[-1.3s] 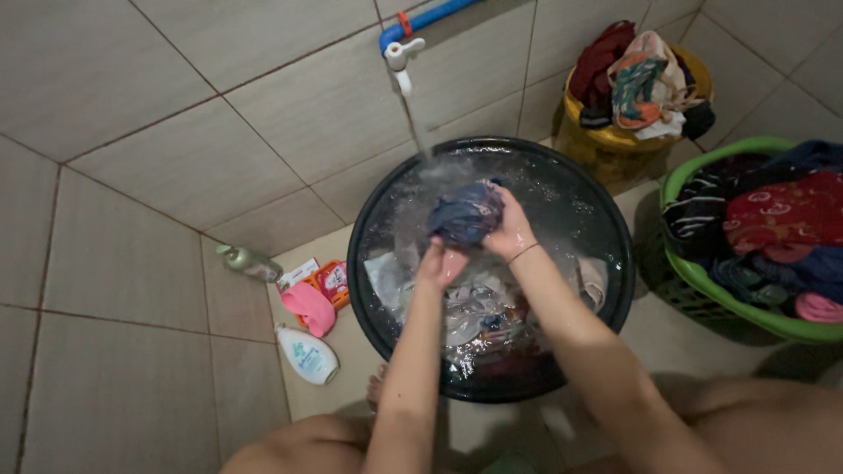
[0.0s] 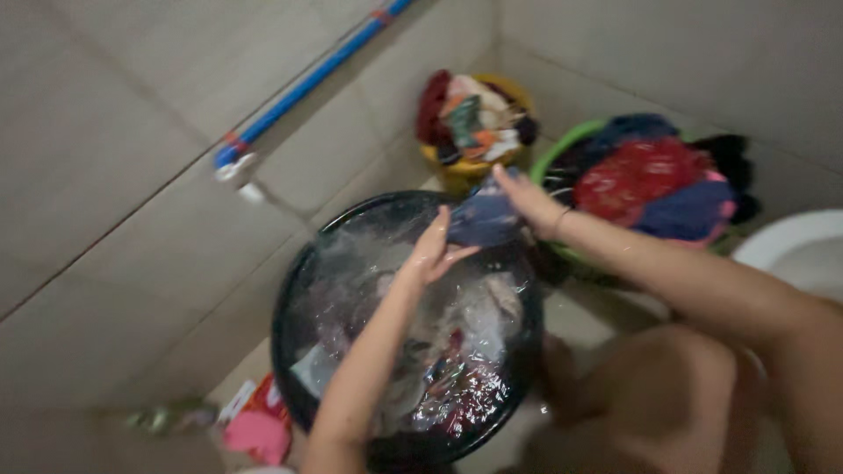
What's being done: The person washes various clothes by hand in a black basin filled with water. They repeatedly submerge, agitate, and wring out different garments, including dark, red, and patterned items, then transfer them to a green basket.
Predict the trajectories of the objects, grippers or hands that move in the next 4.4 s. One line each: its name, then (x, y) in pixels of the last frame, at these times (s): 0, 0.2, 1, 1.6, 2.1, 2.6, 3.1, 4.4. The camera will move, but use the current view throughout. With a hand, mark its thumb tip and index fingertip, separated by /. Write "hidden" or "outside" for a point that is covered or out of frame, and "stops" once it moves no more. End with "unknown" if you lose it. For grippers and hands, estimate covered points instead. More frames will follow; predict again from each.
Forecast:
blue-grey garment: (483, 217) (582, 179) (642, 156) (619, 184) stops
mauve garment: hidden hidden hidden (403, 288) (398, 318) (389, 303) (390, 285) (325, 255)
left hand: (443, 207)/(465, 210) (543, 170)/(537, 169) (616, 159)/(608, 137) (441, 344)/(426, 306) (378, 371)/(366, 364) (350, 292)/(346, 275) (394, 322)/(386, 322) (381, 308)/(340, 338)
right hand: (496, 165)/(490, 174) (602, 145)/(620, 133) (615, 160)/(628, 129) (443, 305)/(438, 271) (432, 265)/(432, 256) (384, 333)/(385, 325) (406, 328)/(408, 327) (307, 191)/(306, 195)

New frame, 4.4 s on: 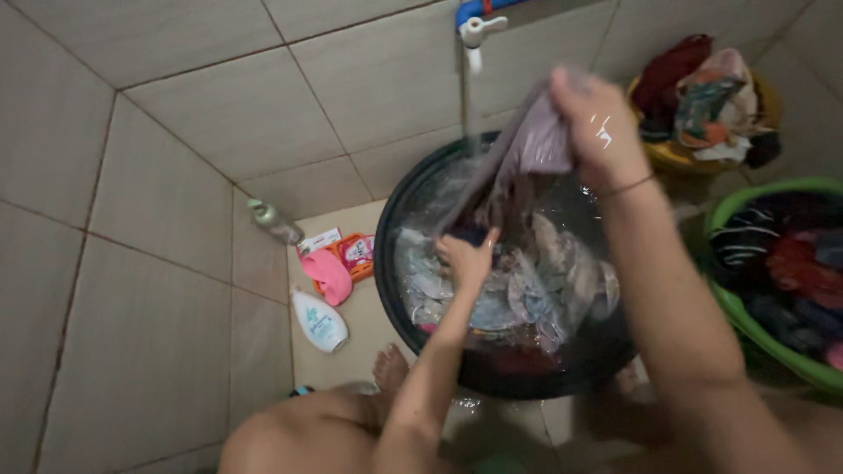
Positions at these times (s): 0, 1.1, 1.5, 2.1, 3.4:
dark navy garment: (468, 234) (488, 186) (500, 200) (495, 266) (500, 285)
mauve garment: (529, 147) (550, 216) stops
left hand: (493, 231)/(440, 234) (484, 162)/(492, 148) (448, 176)/(460, 165) (501, 272)/(496, 263) (487, 305)/(479, 264)
right hand: (557, 74)/(544, 79) (514, 198)/(501, 193) (565, 175)/(559, 176) (495, 284)/(502, 263) (510, 286)/(510, 274)

